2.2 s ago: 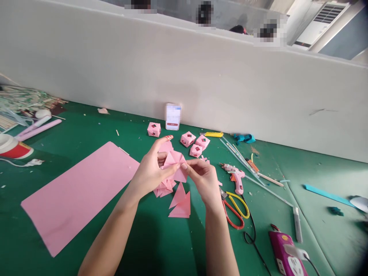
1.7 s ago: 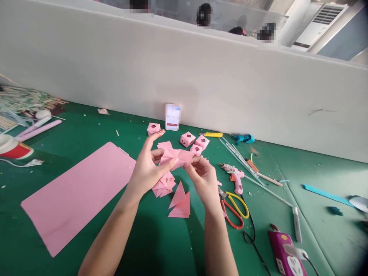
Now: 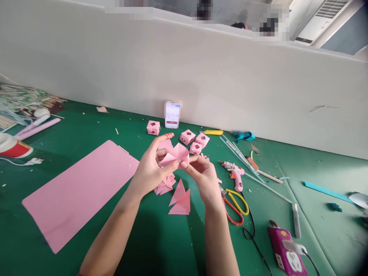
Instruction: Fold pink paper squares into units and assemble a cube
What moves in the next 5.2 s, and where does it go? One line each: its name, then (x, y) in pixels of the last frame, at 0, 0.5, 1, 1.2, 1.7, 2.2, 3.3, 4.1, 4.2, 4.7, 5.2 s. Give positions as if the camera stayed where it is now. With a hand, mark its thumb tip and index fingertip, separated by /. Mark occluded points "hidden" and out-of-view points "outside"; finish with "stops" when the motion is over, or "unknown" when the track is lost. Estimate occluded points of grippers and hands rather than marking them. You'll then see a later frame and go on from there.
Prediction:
pink paper origami unit: (175, 156) (178, 156) (178, 156) (179, 157) (176, 156) (175, 153) (171, 147) (175, 151) (174, 151) (172, 155) (180, 156)
left hand: (182, 161)/(173, 136) (184, 161)/(175, 138) (186, 161)/(178, 138) (185, 162)/(178, 138) (181, 160)/(174, 138) (179, 157)/(171, 137) (172, 149)/(163, 132) (176, 154)/(167, 133) (176, 154)/(168, 134) (172, 159)/(170, 135) (182, 163)/(173, 134)
right hand: (183, 161)/(183, 164) (188, 157)/(186, 161) (190, 158)/(188, 160) (190, 158)/(189, 160) (187, 157)/(185, 163) (183, 161)/(182, 168) (177, 161)/(174, 166) (189, 155)/(188, 155) (189, 156)/(186, 152) (179, 163)/(181, 157) (185, 162)/(185, 164)

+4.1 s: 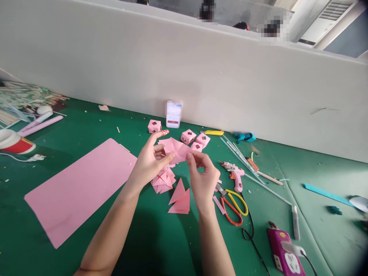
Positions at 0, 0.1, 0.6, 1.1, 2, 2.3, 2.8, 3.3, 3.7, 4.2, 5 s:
pink paper origami unit: (175, 150) (175, 150) (173, 154) (181, 155) (183, 153) (184, 154) (185, 157) (180, 152) (177, 150) (175, 148) (183, 150)
left hand: (176, 153)/(168, 132) (177, 153)/(169, 133) (172, 158)/(170, 134) (182, 162)/(174, 133) (184, 159)/(176, 134) (185, 160)/(178, 135) (184, 163)/(180, 138) (181, 158)/(173, 135) (178, 155)/(168, 132) (176, 152)/(164, 130) (181, 154)/(164, 128)
right hand: (190, 154)/(188, 154) (189, 155)/(187, 152) (179, 162)/(181, 156) (185, 161)/(186, 163) (187, 158)/(188, 160) (189, 158)/(190, 160) (194, 156)/(192, 162) (186, 158)/(184, 166) (188, 157)/(183, 167) (182, 162)/(178, 163) (177, 164)/(178, 171)

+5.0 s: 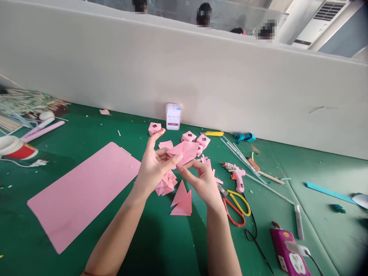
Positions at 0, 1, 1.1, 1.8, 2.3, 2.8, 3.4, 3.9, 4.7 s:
pink paper origami unit: (184, 152) (182, 157) (182, 157) (184, 161) (184, 161) (184, 160) (188, 160) (183, 159) (184, 159)
left hand: (182, 156)/(165, 131) (179, 154)/(165, 132) (179, 154)/(166, 132) (185, 158)/(170, 134) (186, 158)/(170, 134) (185, 157)/(169, 134) (190, 164)/(180, 139) (185, 159)/(174, 137) (184, 155)/(173, 137)
right hand: (179, 165)/(180, 172) (199, 156)/(190, 159) (196, 159)/(190, 158) (189, 166)/(186, 161) (191, 167)/(186, 160) (189, 164)/(184, 159) (188, 162)/(191, 169) (186, 163)/(187, 166) (188, 161)/(190, 169)

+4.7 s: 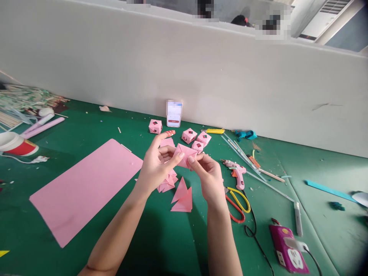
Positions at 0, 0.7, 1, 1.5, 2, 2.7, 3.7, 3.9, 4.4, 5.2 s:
pink paper origami unit: (185, 156) (182, 157) (182, 159) (182, 164) (183, 165) (181, 159) (176, 155) stops
left hand: (185, 152)/(174, 134) (184, 156)/(173, 135) (183, 160)/(175, 137) (183, 162)/(178, 139) (185, 163)/(180, 140) (182, 158)/(174, 136) (177, 153)/(168, 134) (177, 153)/(168, 134) (178, 151)/(167, 133) (179, 150)/(169, 133)
right hand: (189, 158)/(190, 166) (187, 158)/(188, 165) (188, 158)/(190, 166) (190, 160)/(195, 169) (192, 159)/(198, 169) (187, 157)/(187, 165) (181, 162)/(179, 170) (181, 162)/(180, 170) (183, 164)/(183, 169) (185, 162)/(185, 168)

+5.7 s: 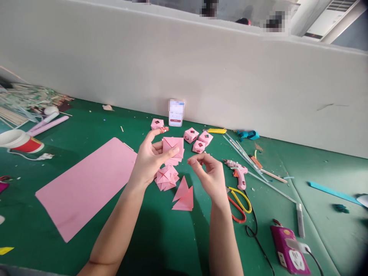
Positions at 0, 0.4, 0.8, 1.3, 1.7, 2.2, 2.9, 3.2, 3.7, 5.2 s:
pink paper origami unit: (173, 148) (178, 149) (178, 150) (166, 177) (169, 178) (165, 177) (161, 181) (163, 186) (165, 186) (165, 178)
left hand: (181, 148)/(169, 130) (185, 149)/(172, 131) (185, 151)/(172, 131) (154, 157)/(154, 149) (174, 172)/(176, 162) (157, 164)/(152, 149) (153, 178)/(149, 160) (158, 186)/(162, 174) (168, 203)/(161, 175) (158, 172)/(159, 165)
right hand: (190, 159)/(188, 163) (188, 158)/(187, 163) (185, 158)/(183, 163) (170, 175)/(172, 182) (182, 172)/(181, 179) (171, 178)/(173, 170) (174, 184)/(176, 186) (168, 185)/(173, 183) (166, 187)/(167, 184) (170, 181)/(172, 178)

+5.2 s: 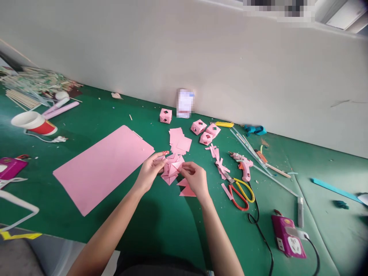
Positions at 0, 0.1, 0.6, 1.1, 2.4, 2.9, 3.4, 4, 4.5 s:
pink paper origami unit: (174, 165) (174, 165) (173, 166) (176, 169) (181, 192) (177, 187) (180, 188) (176, 196) (176, 202)
folded pink paper unit: (169, 176) (169, 176) (169, 176) (169, 176) (171, 183) (170, 181) (172, 181) (174, 183) (174, 184)
left hand: (168, 159)/(168, 153) (169, 159)/(168, 153) (171, 160)/(168, 153) (171, 162)/(170, 154) (171, 182)/(168, 164) (169, 179)/(168, 161) (168, 181)/(168, 160) (175, 178)/(171, 161) (173, 183)/(172, 163)
right hand: (179, 168)/(180, 166) (179, 168)/(179, 165) (175, 171)/(177, 159) (177, 169)/(180, 163) (182, 193)/(186, 189) (177, 189)/(185, 186) (179, 189)/(186, 186) (178, 198)/(184, 196) (178, 204)/(183, 198)

